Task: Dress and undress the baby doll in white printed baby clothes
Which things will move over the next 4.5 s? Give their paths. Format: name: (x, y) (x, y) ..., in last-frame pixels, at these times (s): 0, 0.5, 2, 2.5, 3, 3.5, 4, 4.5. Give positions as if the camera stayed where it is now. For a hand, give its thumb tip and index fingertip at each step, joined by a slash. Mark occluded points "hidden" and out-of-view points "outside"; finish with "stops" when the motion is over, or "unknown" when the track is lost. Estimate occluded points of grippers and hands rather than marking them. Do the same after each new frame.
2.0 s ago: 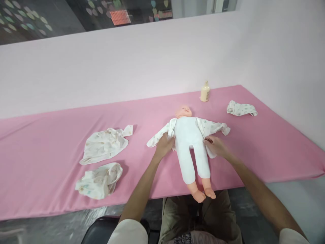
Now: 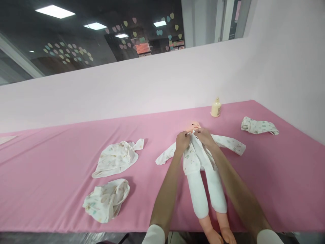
right hand: (195, 134)/(197, 135) (197, 131)/(199, 133) (206, 138)/(206, 138) (197, 136)/(201, 137) (195, 135)/(199, 138) (197, 134)/(197, 137) (194, 134)/(195, 132) (199, 139)/(201, 140)

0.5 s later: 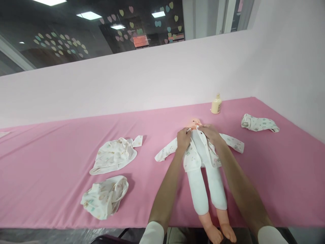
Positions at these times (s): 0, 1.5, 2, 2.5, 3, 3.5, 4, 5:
left hand: (189, 131)/(192, 131) (187, 133)/(188, 136) (190, 132)/(192, 134) (192, 131)/(194, 133) (192, 132)/(195, 133) (192, 131)/(195, 131) (189, 132)/(190, 131) (191, 132)/(194, 132)
right hand: (197, 128)/(199, 131) (206, 135)/(206, 136) (197, 133)/(201, 134) (195, 133)/(200, 135) (197, 131)/(197, 134) (194, 131)/(195, 129) (199, 136)/(201, 137) (197, 131)/(195, 132)

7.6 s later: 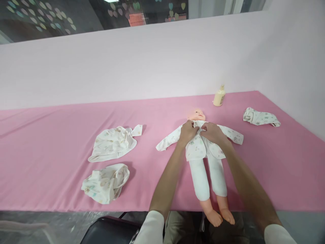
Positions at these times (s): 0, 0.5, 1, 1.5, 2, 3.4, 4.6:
white printed baby shirt: (201, 142) (201, 141) (201, 139) (203, 138) (203, 139) (201, 140) (202, 134)
left hand: (196, 128)/(195, 127) (193, 128)/(196, 128) (188, 122)/(191, 122) (198, 125)/(200, 127) (198, 124)/(200, 126) (198, 124)/(198, 123) (202, 137)/(201, 137)
right hand: (204, 132)/(204, 132) (202, 127)/(203, 130) (208, 132)/(213, 129) (207, 126)/(211, 127) (205, 124)/(207, 129) (198, 124)/(196, 123) (207, 140)/(205, 142)

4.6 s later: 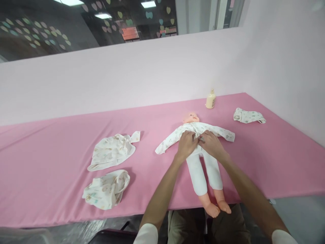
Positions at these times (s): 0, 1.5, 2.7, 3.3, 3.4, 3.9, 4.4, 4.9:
right hand: (202, 140)/(200, 141) (204, 135)/(206, 141) (200, 139)/(196, 138) (198, 136)/(198, 135) (198, 136)/(197, 135) (198, 138)/(196, 136) (199, 139)/(196, 136) (201, 149)/(197, 140)

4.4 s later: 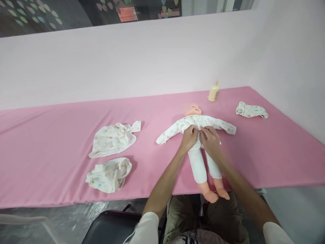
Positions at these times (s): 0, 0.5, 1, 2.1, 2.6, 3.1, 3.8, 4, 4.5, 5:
white printed baby shirt: (198, 126) (198, 126) (201, 128) (204, 131) stops
white printed baby pants: (251, 110) (251, 110) (251, 110) (251, 110) (254, 110) (247, 107) (257, 185) (257, 186) (267, 189) (273, 231)
left hand: (197, 128)/(198, 133) (198, 131)/(198, 132) (198, 142)/(198, 137) (191, 146)/(188, 140) (187, 146)/(184, 139) (191, 144)/(186, 137) (246, 183)/(241, 163) (218, 166)/(219, 157) (200, 150)/(200, 145) (236, 195)/(215, 192)
right hand: (201, 131)/(198, 128) (202, 140)/(199, 132) (209, 143)/(207, 147) (226, 143)/(224, 142) (247, 115)/(244, 113) (247, 110)/(250, 106) (240, 173)/(238, 172) (260, 164)/(252, 160) (284, 150)/(282, 158) (258, 172)/(242, 167)

